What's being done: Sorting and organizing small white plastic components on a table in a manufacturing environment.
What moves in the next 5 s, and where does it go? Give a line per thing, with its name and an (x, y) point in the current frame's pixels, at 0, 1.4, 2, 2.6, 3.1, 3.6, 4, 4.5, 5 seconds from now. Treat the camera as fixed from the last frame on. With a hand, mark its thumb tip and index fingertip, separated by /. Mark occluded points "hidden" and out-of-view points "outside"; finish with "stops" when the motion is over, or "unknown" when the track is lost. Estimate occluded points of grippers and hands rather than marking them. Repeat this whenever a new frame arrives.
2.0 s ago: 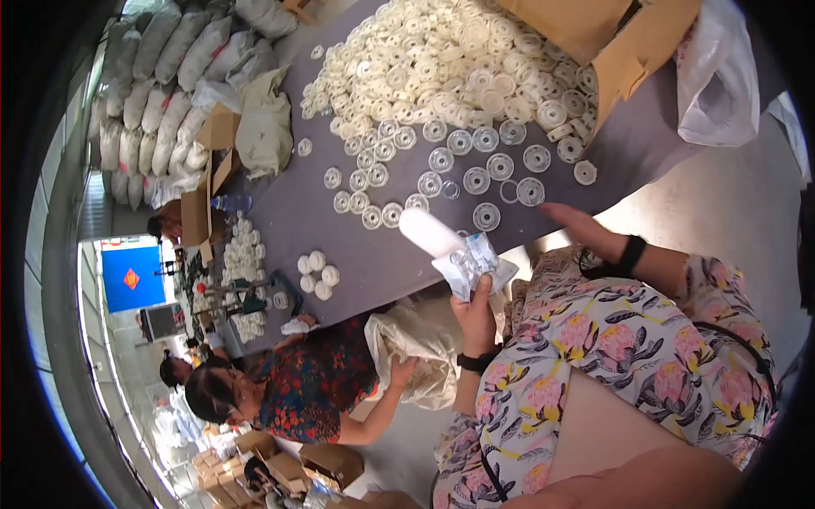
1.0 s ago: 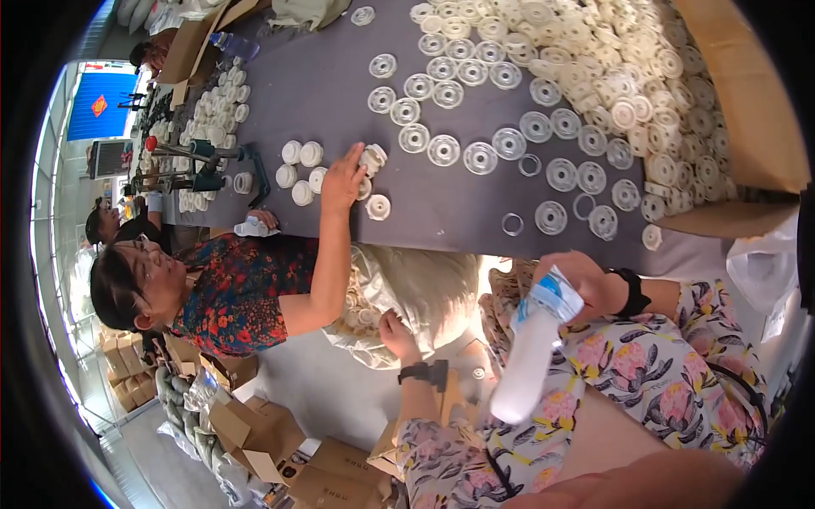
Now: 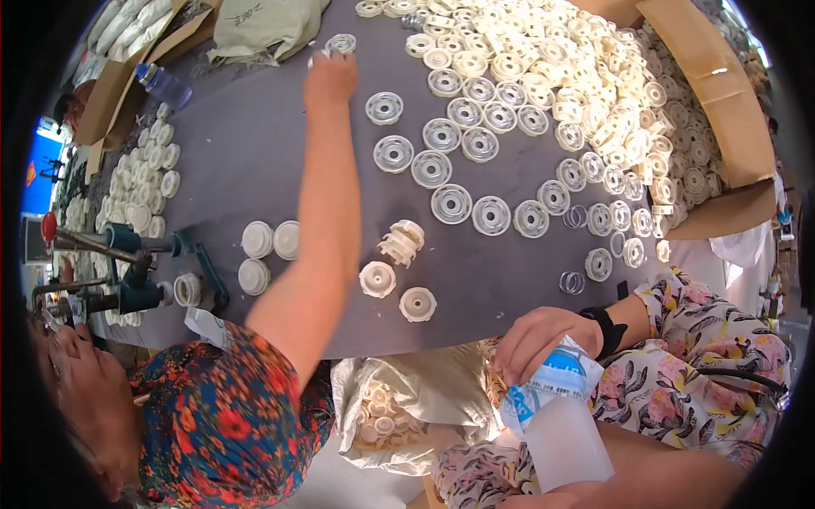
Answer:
white popsicle in blue wrapper: (556, 414) (715, 263) (713, 248) (719, 213) (705, 139) (707, 147) (721, 199) (665, 253) (630, 250)
left hand: (346, 65)/(340, 65) (487, 166)/(478, 151) (577, 147)/(576, 107) (536, 134)/(544, 112) (566, 37)/(565, 10) (543, 50)/(540, 29) (570, 68)/(575, 49) (561, 176)/(568, 165) (608, 241)/(605, 238)
right hand: (543, 390)/(515, 378) (705, 247)/(697, 237) (702, 229)/(692, 218) (709, 201)/(702, 188) (695, 132)/(687, 125) (693, 137)/(687, 129) (710, 187)/(703, 174) (662, 242)/(663, 231) (626, 265)/(625, 253)

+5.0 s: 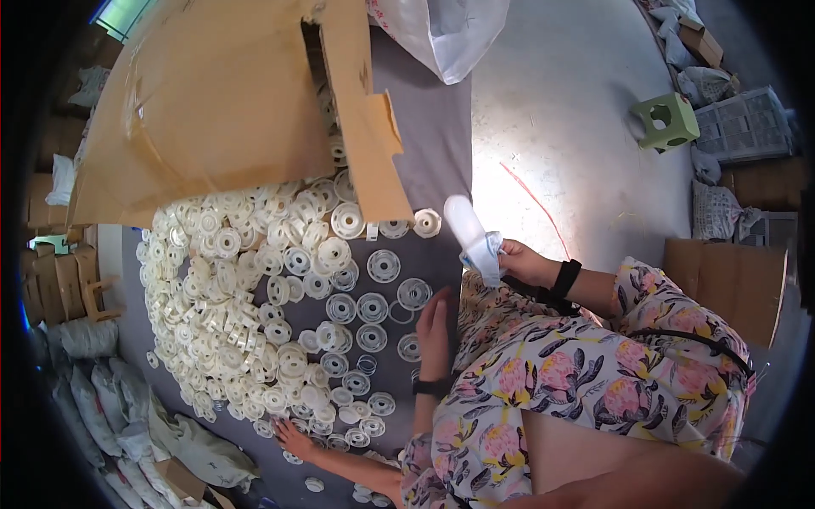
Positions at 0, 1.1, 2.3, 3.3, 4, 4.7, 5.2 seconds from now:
white popsicle in blue wrapper: (472, 239) (475, 220) hidden hidden hidden hidden hidden
white plastic wheel: hidden hidden hidden (247, 428) (264, 430) (277, 438) (260, 424)
left hand: (445, 305)/(443, 294) (472, 249)/(463, 235) (269, 344)/(233, 342) (254, 424)/(239, 425) (280, 437)/(267, 435) (300, 444)/(283, 437) (274, 425)/(259, 424)
right hand: (488, 261)/(473, 253) (491, 208)/(472, 201) (330, 367)/(298, 349) (247, 403)/(226, 403) (272, 409)/(256, 411) (275, 413)/(262, 420) (267, 402)/(250, 402)

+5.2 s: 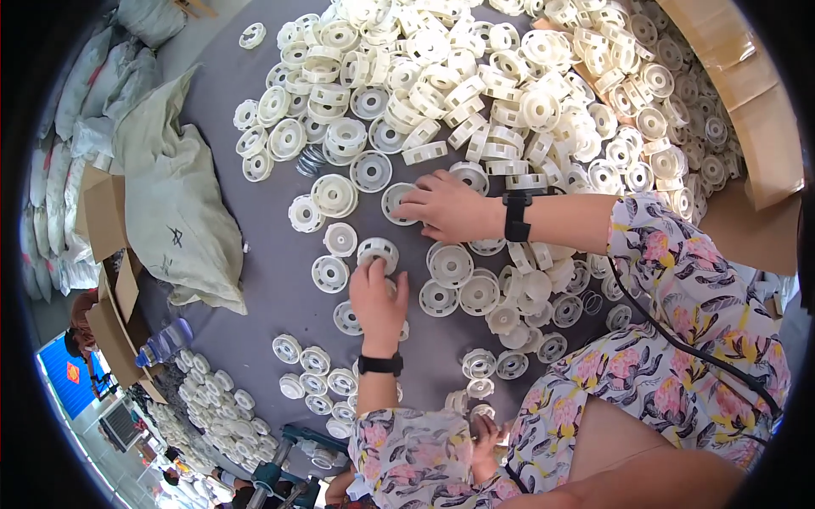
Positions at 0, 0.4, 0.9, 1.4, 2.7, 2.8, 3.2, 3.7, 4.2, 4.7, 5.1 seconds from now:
white plastic wheel: (377, 255) (387, 248) (383, 290) (390, 275) hidden hidden hidden hidden hidden hidden hidden
white notched plastic wheel: (306, 213) (306, 213) (306, 213) (306, 213) (351, 199) (320, 213) (303, 218) (295, 282) stops
left hand: (399, 271)/(381, 254) (400, 266)/(375, 241) (425, 330)/(392, 308) (410, 294)/(392, 281) (330, 214)/(302, 196) (323, 219)/(295, 198) (313, 233)/(287, 215) (421, 231)/(404, 185) (420, 241)/(410, 220) (449, 211)/(425, 187) (482, 242)/(455, 215)
right hand: (424, 234)/(400, 215) (426, 230)/(398, 212) (458, 298)/(421, 265) (479, 252)/(456, 237) (459, 155)/(409, 169) (461, 152)/(412, 170) (451, 215)/(432, 187) (463, 231)/(435, 206) (476, 162)/(449, 133) (497, 197)/(492, 181) (457, 169)/(453, 153)

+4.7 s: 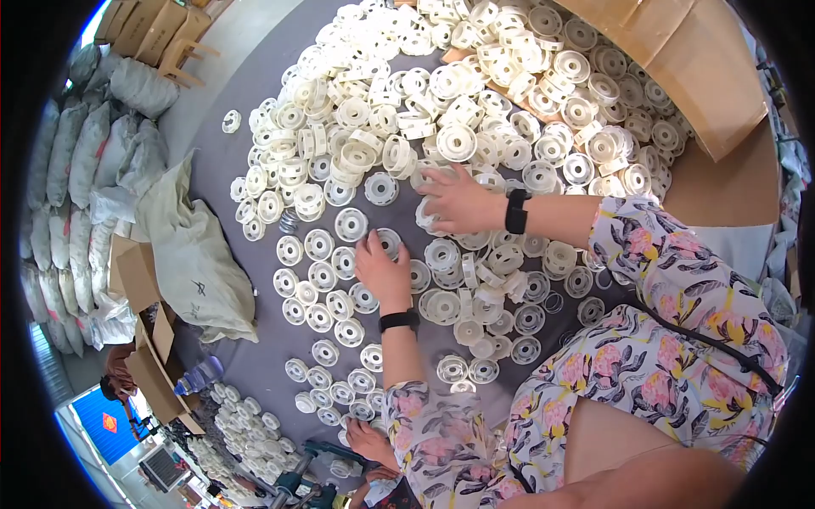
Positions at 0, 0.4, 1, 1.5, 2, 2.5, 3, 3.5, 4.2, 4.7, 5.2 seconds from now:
white plastic wheel: hidden (410, 234) (381, 250) (414, 271) (432, 341) (409, 330) hidden hidden hidden hidden hidden
left hand: (402, 245)/(378, 230) (436, 266)/(409, 247) (418, 295)/(396, 276) (420, 276)/(405, 267) (431, 337)/(415, 331) (416, 334)/(405, 330) (490, 385)/(462, 383) (466, 369)/(441, 363) (459, 323)/(441, 307) (473, 304)/(450, 288) (458, 296)/(436, 281)
right hand: (436, 227)/(432, 214) (400, 211)/(397, 198) (393, 253)/(382, 239) (444, 243)/(423, 236) (407, 252)/(404, 241) (445, 264)/(428, 255) (449, 286)/(428, 276) (564, 336)/(545, 326) (503, 317)/(484, 306) (463, 280)/(461, 260) (472, 264)/(470, 251)

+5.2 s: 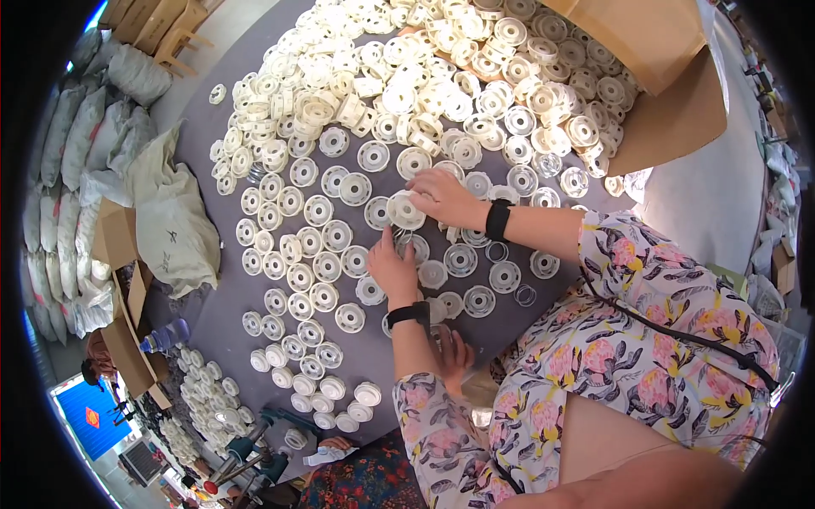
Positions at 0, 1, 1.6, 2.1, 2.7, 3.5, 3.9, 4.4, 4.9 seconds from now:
large white plastic disc: (406, 210) (494, 241) (526, 219) (522, 226) (486, 251) hidden hidden hidden hidden
small white plastic cap: hidden (407, 212) (413, 209) (431, 246) (444, 270) (456, 261) stops
white plastic wheel: hidden hidden hidden hidden hidden hidden hidden (430, 186) (439, 220)
left hand: (409, 248)/(386, 229) (417, 256)/(408, 259) (419, 227)/(411, 220) (421, 259)/(417, 257) (462, 268)/(440, 258) (419, 213)/(399, 198) (398, 213)/(376, 200) (439, 200)/(429, 177) (457, 231)/(439, 226)
right hand: (414, 200)/(415, 193) (512, 230)/(498, 241) (538, 213)/(526, 218) (536, 219)/(525, 225) (507, 233)/(499, 243) (443, 212)/(431, 192) (467, 192)/(463, 176) (476, 199)/(468, 187) (450, 176)/(442, 158)

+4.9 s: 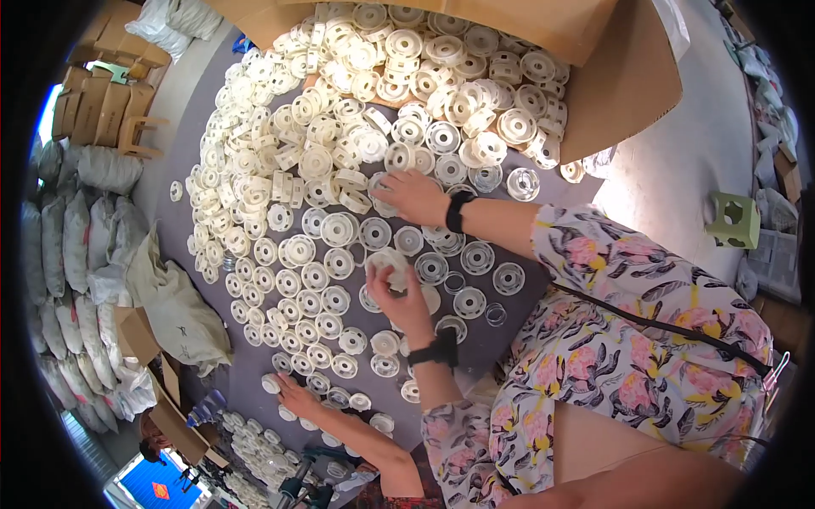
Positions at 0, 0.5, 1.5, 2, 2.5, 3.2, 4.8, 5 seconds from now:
white plastic wheel: (387, 270) (473, 361) hidden hidden hidden hidden hidden hidden
large white plastic disc: hidden (498, 286) (511, 289) (504, 285) (503, 285) (530, 219) (529, 221) hidden
left hand: (408, 276)/(389, 275) (491, 358)/(473, 357) (488, 325)/(458, 307) (441, 312)/(412, 300) (433, 313)/(402, 306) (444, 268)/(420, 251) (421, 251)/(391, 224) (414, 261)/(392, 234)
right hand: (392, 215)/(376, 201) (501, 255)/(488, 242) (505, 297)/(484, 266) (498, 289)/(477, 267) (461, 254)/(437, 235) (529, 212)/(524, 210) (409, 186)/(388, 164) (387, 212)/(353, 201)

